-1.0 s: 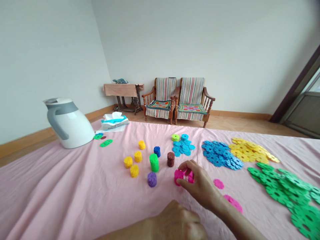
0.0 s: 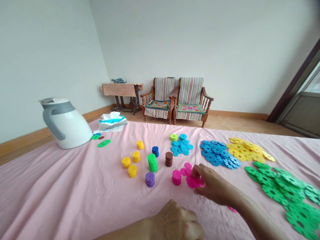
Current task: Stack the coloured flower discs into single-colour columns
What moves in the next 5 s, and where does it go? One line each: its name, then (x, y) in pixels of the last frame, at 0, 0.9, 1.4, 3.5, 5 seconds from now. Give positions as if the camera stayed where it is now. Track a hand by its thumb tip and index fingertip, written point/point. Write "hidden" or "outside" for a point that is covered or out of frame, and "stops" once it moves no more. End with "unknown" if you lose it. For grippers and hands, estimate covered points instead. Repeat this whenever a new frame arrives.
pink flower disc: hidden (200, 181) (199, 190) (205, 180) (205, 180)
left hand: outside outside outside (193, 227)/(180, 228) outside
right hand: (200, 190)/(196, 182) (201, 181)/(196, 180) (205, 193)/(200, 189) (206, 170)/(204, 172) (201, 166)/(200, 167)

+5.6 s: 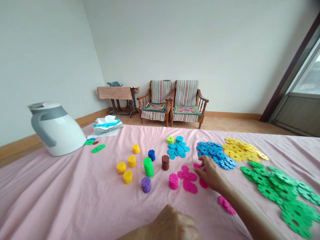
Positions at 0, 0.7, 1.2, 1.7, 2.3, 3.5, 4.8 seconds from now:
pink flower disc: (198, 166) (197, 165) (195, 162) (179, 168) (174, 176) stops
pink flower disc: hidden hidden hidden hidden hidden (193, 176) (186, 168)
left hand: outside (191, 239)/(179, 239) (193, 236)/(178, 237) outside outside outside outside
right hand: (198, 167)/(198, 162) (197, 168)/(199, 167) (196, 165)/(193, 162) (181, 173)/(178, 168) (177, 182)/(173, 175) (196, 178)/(194, 177) (188, 171)/(187, 167)

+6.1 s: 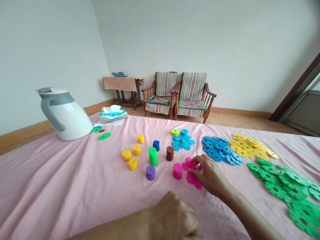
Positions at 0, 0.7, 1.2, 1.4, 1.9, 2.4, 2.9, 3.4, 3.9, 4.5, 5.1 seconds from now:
pink flower disc: (194, 165) (196, 166) (195, 165) (191, 161) (190, 162) (185, 162) (178, 166) stops
left hand: outside/(186, 237) outside/(185, 238) outside/(186, 238) outside/(185, 237) outside/(186, 237) outside/(186, 237) outside/(185, 236) (197, 206)/(190, 210) (179, 175)/(181, 166) (180, 174)/(181, 169) (168, 191)/(174, 195)
right hand: (193, 168)/(192, 165) (197, 167)/(197, 170) (195, 165)/(195, 167) (191, 163)/(190, 162) (191, 165)/(189, 166) (186, 166)/(182, 158) (182, 169)/(177, 158) (195, 159)/(190, 154) (192, 174)/(184, 164) (191, 174)/(183, 165) (191, 176)/(183, 167)

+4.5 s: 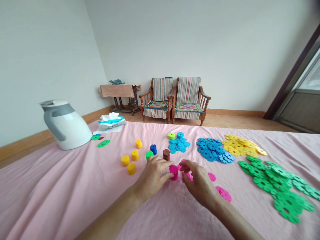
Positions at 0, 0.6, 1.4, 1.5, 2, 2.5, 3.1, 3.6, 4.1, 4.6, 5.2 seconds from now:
column of pink flower discs: (174, 173) (173, 173) (172, 172) (171, 172) (167, 170) stops
pink flower disc: (173, 168) (173, 168) (172, 167) (171, 167) (167, 166) stops
left hand: (175, 175)/(176, 170) (165, 190)/(170, 194) (163, 201)/(176, 199) (164, 202)/(176, 200) (162, 195)/(170, 183) (162, 193)/(171, 183) (162, 192)/(170, 181) (163, 191)/(169, 183) (163, 190)/(169, 184) (162, 193)/(168, 192) (202, 226)/(192, 225)
right hand: (186, 174)/(179, 167) (186, 176)/(178, 168) (185, 177)/(176, 168) (185, 177)/(175, 168) (181, 179)/(172, 168) (180, 180)/(171, 169) (182, 180)/(172, 168) (183, 180)/(173, 170) (182, 180)/(170, 171) (190, 167)/(187, 162) (190, 167)/(190, 166)

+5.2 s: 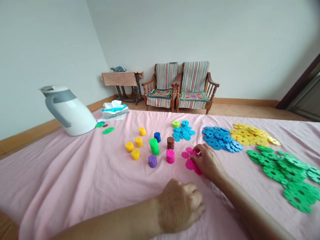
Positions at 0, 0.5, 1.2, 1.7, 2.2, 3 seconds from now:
pink flower disc: (194, 154) (195, 155) (189, 151) (170, 150) stops
left hand: (205, 209)/(195, 207) (202, 211)/(192, 209) (200, 209)/(191, 208) (199, 208)/(191, 206) (199, 209)/(191, 206) (175, 180)/(170, 182)
right hand: (194, 154)/(194, 153) (198, 154)/(195, 152) (190, 151)/(191, 153) (171, 148)/(173, 150) (178, 145)/(178, 149) (182, 158)/(173, 152)

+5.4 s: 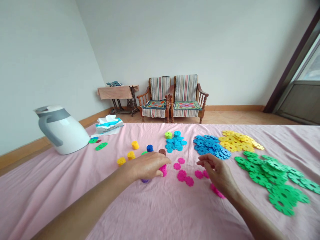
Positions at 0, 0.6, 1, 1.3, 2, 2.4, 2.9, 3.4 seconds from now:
pink flower disc: (199, 174) (199, 174) (198, 173) (193, 172) (161, 163) stops
left hand: (163, 174)/(168, 170) (189, 218)/(178, 213) (188, 215)/(177, 214) (188, 216)/(178, 214) (186, 215)/(176, 213) (187, 217)/(176, 214) (165, 169)/(164, 161) (165, 169)/(165, 159)
right hand: (204, 162)/(199, 160) (201, 176)/(199, 174) (200, 176)/(199, 174) (195, 171)/(196, 173) (163, 162)/(165, 164) (168, 159)/(170, 162) (199, 156)/(199, 161) (199, 157)/(199, 163)

